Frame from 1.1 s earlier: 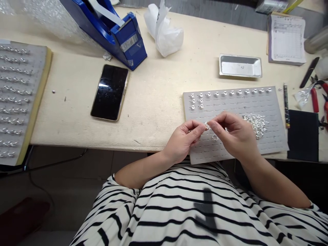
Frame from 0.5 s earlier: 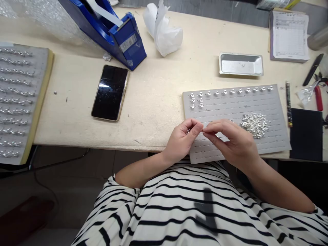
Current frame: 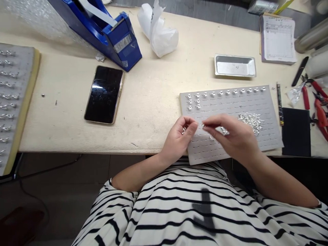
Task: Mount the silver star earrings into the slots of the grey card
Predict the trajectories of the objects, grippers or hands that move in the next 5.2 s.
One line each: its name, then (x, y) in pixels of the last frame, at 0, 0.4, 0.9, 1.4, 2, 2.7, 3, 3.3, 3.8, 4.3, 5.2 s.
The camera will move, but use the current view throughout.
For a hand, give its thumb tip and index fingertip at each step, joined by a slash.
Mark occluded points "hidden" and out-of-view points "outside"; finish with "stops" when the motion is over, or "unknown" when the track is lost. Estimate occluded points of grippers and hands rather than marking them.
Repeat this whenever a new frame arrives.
silver star earring: (203, 124) (205, 101) stops
silver star earring: hidden hidden hidden hidden (215, 133) (220, 104) (214, 99) stops
handful of silver earrings: (184, 130) (195, 132) (196, 132) (198, 129) (200, 133) hidden hidden hidden (202, 131) (207, 131) hidden
left hand: (198, 121)/(197, 127) (192, 118)/(203, 114) (187, 113)/(202, 114) (181, 109)/(201, 109) (215, 129)/(216, 127) (205, 121)/(206, 116) (204, 122)/(206, 119) (202, 122)/(206, 120) (189, 112)/(208, 107) (197, 110)/(216, 108) (224, 128)/(221, 129)
right hand: (205, 126)/(202, 122) (208, 102)/(206, 103) (208, 103)/(205, 100) (210, 125)/(207, 121) (218, 134)/(214, 129) (223, 106)/(219, 106) (218, 100)/(215, 103) (215, 102)/(212, 104) (217, 130)/(214, 126) (213, 133)/(209, 130) (221, 135)/(229, 137)

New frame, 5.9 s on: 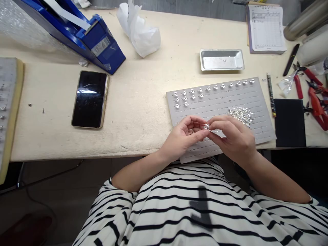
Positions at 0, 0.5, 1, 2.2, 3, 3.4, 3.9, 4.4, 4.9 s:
silver star earring: (207, 127) (205, 125) (208, 128) (208, 96) stops
silver star earring: hidden hidden hidden hidden (218, 118) (218, 117) (218, 93) (220, 92) (217, 93)
left hand: (209, 130)/(206, 124) (205, 127)/(201, 126) (209, 129)/(207, 129) (192, 117)/(199, 117) (186, 115)/(195, 116) (187, 115)/(195, 116) stops
right hand: (205, 132)/(208, 131) (210, 132)/(207, 131) (207, 128)/(211, 127) (210, 97)/(207, 99) (223, 116)/(220, 117) (219, 116)/(220, 118) (220, 90)/(224, 98) (222, 91)/(226, 100) (220, 93)/(228, 101)

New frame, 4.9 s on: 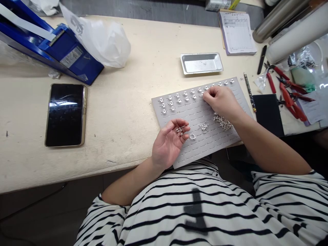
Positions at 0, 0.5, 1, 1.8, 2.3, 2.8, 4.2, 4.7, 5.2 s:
silver star earring: hidden hidden hidden (219, 93) (216, 92) (210, 92) stops
handful of silver earrings: (180, 131) (180, 131) (196, 128) (191, 115) (191, 117) stops
left hand: (175, 122)/(183, 122) (176, 122)/(184, 122) (202, 114)/(207, 120) (200, 100)/(199, 104) (199, 105)/(200, 109) stops
right hand: (205, 95)/(212, 102) (206, 97)/(210, 102) (225, 96)/(219, 98) (228, 90)/(220, 91) (217, 92)/(215, 91) (209, 89)/(209, 92) (231, 93)/(230, 95) (224, 95)/(223, 98) (223, 90)/(225, 95)

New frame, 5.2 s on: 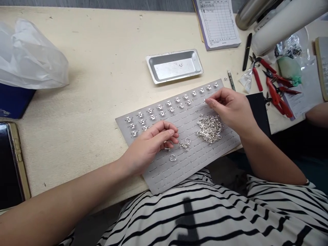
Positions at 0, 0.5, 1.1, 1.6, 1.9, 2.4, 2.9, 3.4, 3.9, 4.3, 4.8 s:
silver star earring: (205, 101) (199, 98) (196, 101) stops
silver star earring: hidden hidden hidden (203, 113) (202, 113) (207, 108) (206, 96) (207, 99) (206, 97) stops
right hand: (204, 101)/(208, 105) (201, 96)/(204, 105) (199, 99)/(204, 106) (203, 108)/(207, 110) (206, 114)/(205, 115) (209, 106)/(213, 112) (209, 92)/(211, 101) (211, 98)/(212, 99) (210, 96)/(209, 98) (206, 99)/(204, 104) (213, 110)/(208, 111)

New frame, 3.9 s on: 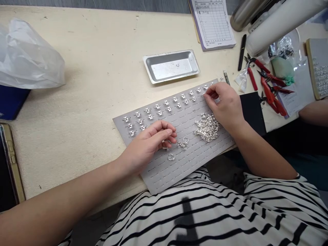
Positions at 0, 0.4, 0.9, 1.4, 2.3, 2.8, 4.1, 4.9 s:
silver star earring: hidden hidden hidden (209, 105) (208, 93) stops
silver star earring: hidden hidden hidden (203, 111) (203, 111) (202, 111) (217, 92) (215, 90)
right hand: (207, 96)/(206, 97) (202, 99)/(201, 103) (210, 109)/(205, 110) (210, 106)/(207, 104) (211, 92)/(208, 93) (204, 111)/(204, 112) (218, 91)/(219, 91) (215, 91)/(217, 91)

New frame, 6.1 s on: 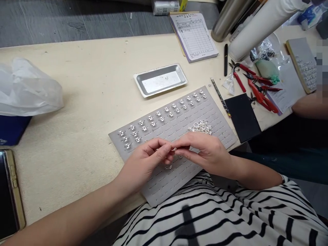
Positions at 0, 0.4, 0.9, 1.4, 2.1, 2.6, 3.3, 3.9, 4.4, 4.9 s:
silver star earring: (174, 150) (168, 145) (195, 114) (205, 100) stops
silver star earring: hidden hidden hidden (160, 142) (169, 147) (170, 149) (149, 136) (145, 136) stops
silver star earring: hidden hidden hidden hidden hidden hidden (157, 161) (157, 161) (159, 165) (161, 169)
left hand: (174, 144)/(174, 152) (171, 141)/(168, 155) (164, 136)/(171, 142) (166, 141)/(171, 131) (170, 147)/(170, 139) (168, 151)/(169, 147) (186, 198)/(185, 200) (190, 214)/(187, 216) (161, 184)/(156, 177) (156, 169)/(156, 176)
right hand: (177, 151)/(169, 149) (177, 150)/(169, 145) (195, 117)/(195, 113) (207, 103)/(205, 102) (176, 151)/(169, 148) (176, 151)/(169, 145) (151, 137)/(150, 138) (161, 147)/(154, 148) (165, 163)/(159, 166) (164, 174)/(154, 175)

